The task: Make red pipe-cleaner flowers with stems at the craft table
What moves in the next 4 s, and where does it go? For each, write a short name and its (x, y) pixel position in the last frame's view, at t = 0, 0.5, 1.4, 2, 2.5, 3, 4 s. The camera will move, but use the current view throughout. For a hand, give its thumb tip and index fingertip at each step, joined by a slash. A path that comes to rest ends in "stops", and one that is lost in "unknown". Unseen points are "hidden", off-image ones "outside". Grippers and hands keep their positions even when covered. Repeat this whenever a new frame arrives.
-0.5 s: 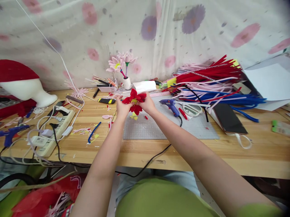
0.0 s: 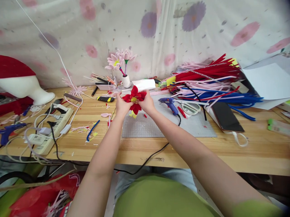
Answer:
red pipe-cleaner flower with stem: (134, 99) (134, 100) (133, 100) (134, 100) (134, 101) (132, 101) (124, 98)

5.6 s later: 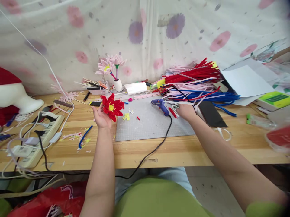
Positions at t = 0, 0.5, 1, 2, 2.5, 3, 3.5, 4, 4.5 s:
white-handled scissors: (176, 108) (185, 115) (144, 114) (129, 112) (129, 112) (130, 113) (133, 109) (131, 112) (130, 112)
left hand: (90, 106)/(105, 103) (96, 106)/(106, 105) (97, 110)/(105, 110) (99, 110)/(105, 110) (99, 110)/(107, 110) (99, 110)/(106, 109) (97, 110)/(105, 108) stops
right hand: (177, 109)/(179, 105) (188, 117)/(187, 118) (142, 120)/(147, 118) (125, 117)/(133, 115) (126, 116)/(133, 114) (126, 115)/(134, 115) (130, 111)/(136, 111) (129, 116)/(135, 114) (127, 116)/(133, 114)

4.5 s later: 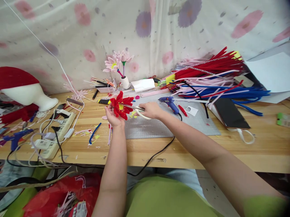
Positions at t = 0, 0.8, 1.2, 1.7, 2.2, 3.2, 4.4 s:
red pipe-cleaner flower with stem: (121, 106) (121, 106) (118, 105) (115, 104) (113, 106) (125, 110) (123, 108)
white-handled scissors: (138, 110) (138, 111) (143, 106) (148, 106) (148, 105) (151, 108) (151, 108)
left hand: (104, 107)/(112, 104) (103, 107)/(112, 103) (101, 107)/(110, 102) (95, 107)/(105, 100) (95, 105)/(106, 99) (110, 105)/(119, 100) (111, 107)/(118, 99)
right hand: (134, 114)/(141, 112) (135, 114)/(142, 112) (141, 110)/(146, 110) (146, 109)/(151, 110) (150, 110)/(154, 107) (126, 108)/(134, 99) (124, 109)/(138, 92)

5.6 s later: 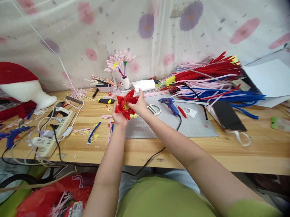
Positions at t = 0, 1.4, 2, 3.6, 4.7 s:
red pipe-cleaner flower with stem: (126, 105) (130, 107) (127, 96) (124, 106) (127, 105)
white-handled scissors: (152, 108) (149, 107) (149, 107) (145, 99) (145, 99)
left hand: (115, 103)/(122, 96) (114, 98)/(125, 95) (123, 86)/(124, 81) (119, 103)/(122, 97) (118, 109)/(121, 108)
right hand: (127, 103)/(139, 88) (153, 110)/(150, 108) (153, 110)/(151, 107) (133, 113)/(130, 102) (149, 107)/(150, 105)

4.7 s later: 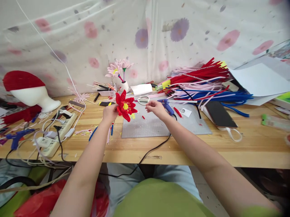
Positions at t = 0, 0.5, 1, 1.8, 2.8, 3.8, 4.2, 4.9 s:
red pipe-cleaner flower with stem: (126, 106) (127, 111) (128, 114) (125, 116) (126, 113) (120, 92) (124, 93) (122, 97)
left hand: (118, 109)/(120, 109) (121, 112)/(122, 112) (120, 116)/(123, 116) (117, 118)/(118, 120) (120, 114)/(119, 115) (124, 98)/(122, 100) (130, 97)/(128, 99) (129, 103)/(129, 102)
right hand: (145, 107)/(147, 106) (138, 108)/(140, 109) (132, 106)/(136, 108) (132, 107)/(138, 103) (134, 98)/(138, 102) (152, 114)/(152, 112) (155, 114)/(155, 112) (153, 115)/(154, 114)

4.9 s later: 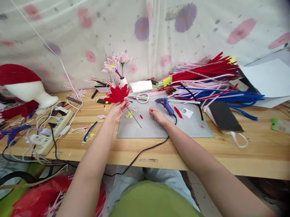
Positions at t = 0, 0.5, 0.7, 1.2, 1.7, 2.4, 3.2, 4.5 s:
red pipe-cleaner flower with stem: (118, 95) (112, 100) (110, 100) (109, 101) (115, 100) (114, 101) (114, 101) (119, 92)
blue hot glue gun: (165, 104) (165, 104) (165, 104) (165, 104) (164, 103) (164, 98) stops
black pipe cleaner: (194, 98) (194, 98) (194, 98) (194, 98) (194, 98) (194, 98) (195, 104) (181, 103)
left hand: (126, 101)/(126, 100) (117, 106)/(118, 106) (117, 107)/(117, 107) (113, 107)/(115, 103) (119, 107)/(119, 106) (118, 107)/(118, 106) (118, 107)/(119, 106) (125, 97)/(126, 98)
right hand: (151, 115)/(152, 114) (151, 115)/(152, 115) (150, 115)/(151, 115) (151, 114)/(148, 113) (161, 108)/(166, 105) (165, 105)/(166, 100) (181, 88)/(179, 88) (169, 87)/(166, 89)

